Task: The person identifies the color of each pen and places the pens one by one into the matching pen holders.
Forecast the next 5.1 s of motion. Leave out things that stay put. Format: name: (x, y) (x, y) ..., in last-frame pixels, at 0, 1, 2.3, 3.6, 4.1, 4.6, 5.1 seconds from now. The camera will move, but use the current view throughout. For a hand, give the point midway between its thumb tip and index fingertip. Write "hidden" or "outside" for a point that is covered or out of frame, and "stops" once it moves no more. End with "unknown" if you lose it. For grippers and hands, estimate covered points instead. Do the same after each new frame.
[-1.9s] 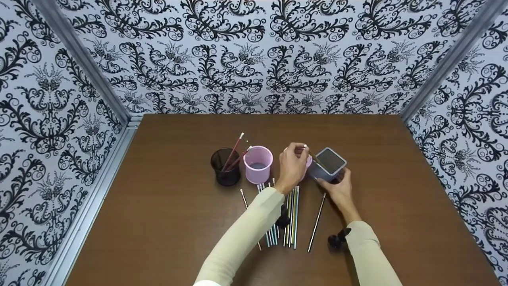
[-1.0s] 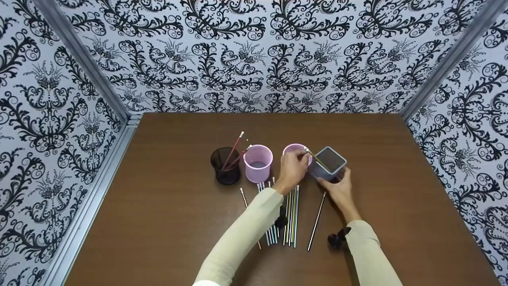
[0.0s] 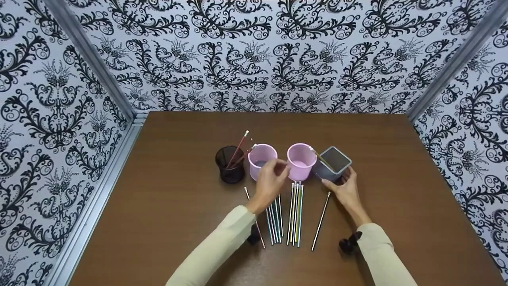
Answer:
black pencil: (321, 222) (321, 222) (327, 226) (295, 180) (283, 148) (280, 155) (275, 161)
left hand: (290, 168) (262, 171) (266, 163) stops
right hand: (338, 176) (329, 200) (325, 204) (298, 156) (298, 133) (294, 142) (287, 155)

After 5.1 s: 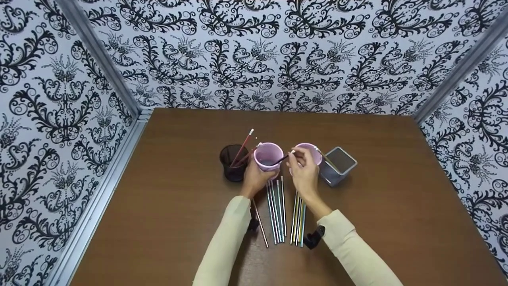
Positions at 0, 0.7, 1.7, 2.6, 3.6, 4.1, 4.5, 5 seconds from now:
black pencil: (284, 207) (284, 207) (284, 207) (284, 207) (290, 200) (291, 183) (292, 167) (297, 155)
right hand: (292, 154) (296, 166) (285, 194) (284, 197) (291, 189) (298, 170) (304, 160) (310, 153)

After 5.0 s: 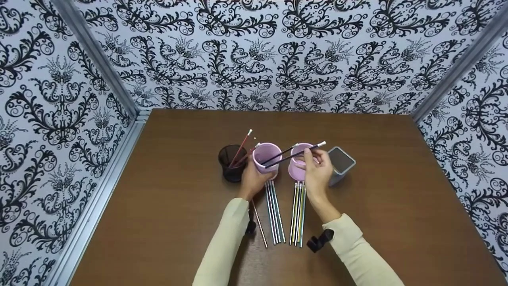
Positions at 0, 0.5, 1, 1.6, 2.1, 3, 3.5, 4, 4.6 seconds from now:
black pencil: (295, 155) (288, 153) (282, 158) (281, 157) (281, 156) stops
left hand: (268, 164) (268, 165) (267, 165) (267, 165) (267, 165) (266, 168) (261, 175) (266, 191) (268, 199)
right hand: (308, 153) (300, 151) (289, 159) (291, 158) (300, 155) (318, 169) (314, 174) (307, 171) (304, 172)

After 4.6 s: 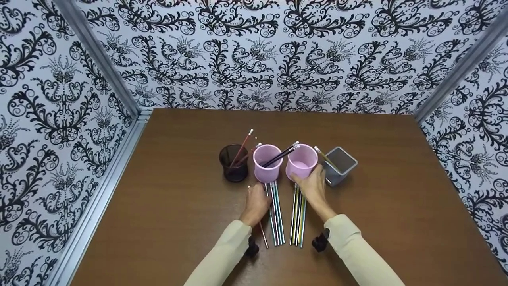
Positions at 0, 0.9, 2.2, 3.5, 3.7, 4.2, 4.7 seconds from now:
blue pencil: (271, 214) (269, 214) (286, 155) (287, 156) (287, 157) (288, 159) (291, 162)
left hand: (269, 199) (274, 196) (281, 141) (282, 149) (282, 151) (281, 154) (284, 156)

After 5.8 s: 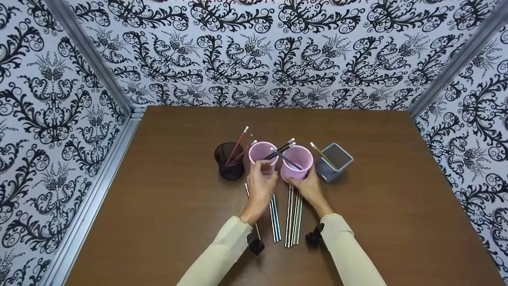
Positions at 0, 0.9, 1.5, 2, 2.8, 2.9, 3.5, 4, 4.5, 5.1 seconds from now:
blue pencil: (275, 211) (275, 211) (275, 211) (273, 210) (278, 204) (278, 202) (280, 187) (279, 160) (272, 149) (279, 155)
left hand: (274, 170) (272, 192) (271, 193) (272, 195) (279, 190) (280, 188) (280, 172) (274, 153) (265, 144) (272, 151)

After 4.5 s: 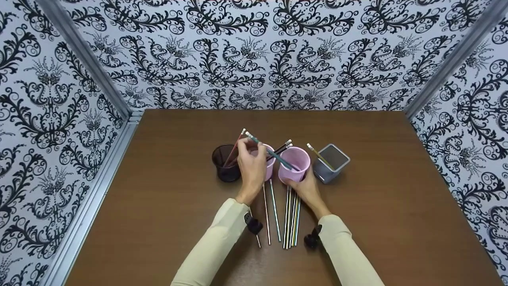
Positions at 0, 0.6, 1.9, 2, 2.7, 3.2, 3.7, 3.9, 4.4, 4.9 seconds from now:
blue pencil: (269, 151) (276, 156) (282, 160) stops
left hand: (261, 146) (269, 153) (278, 159) (279, 160) (272, 164) (260, 172) (231, 179) (226, 177) (223, 170) (227, 166)
right hand: (295, 172) (294, 172) (294, 171) (294, 171) (295, 172) (296, 175) (301, 189) (294, 192) (276, 200) (264, 205)

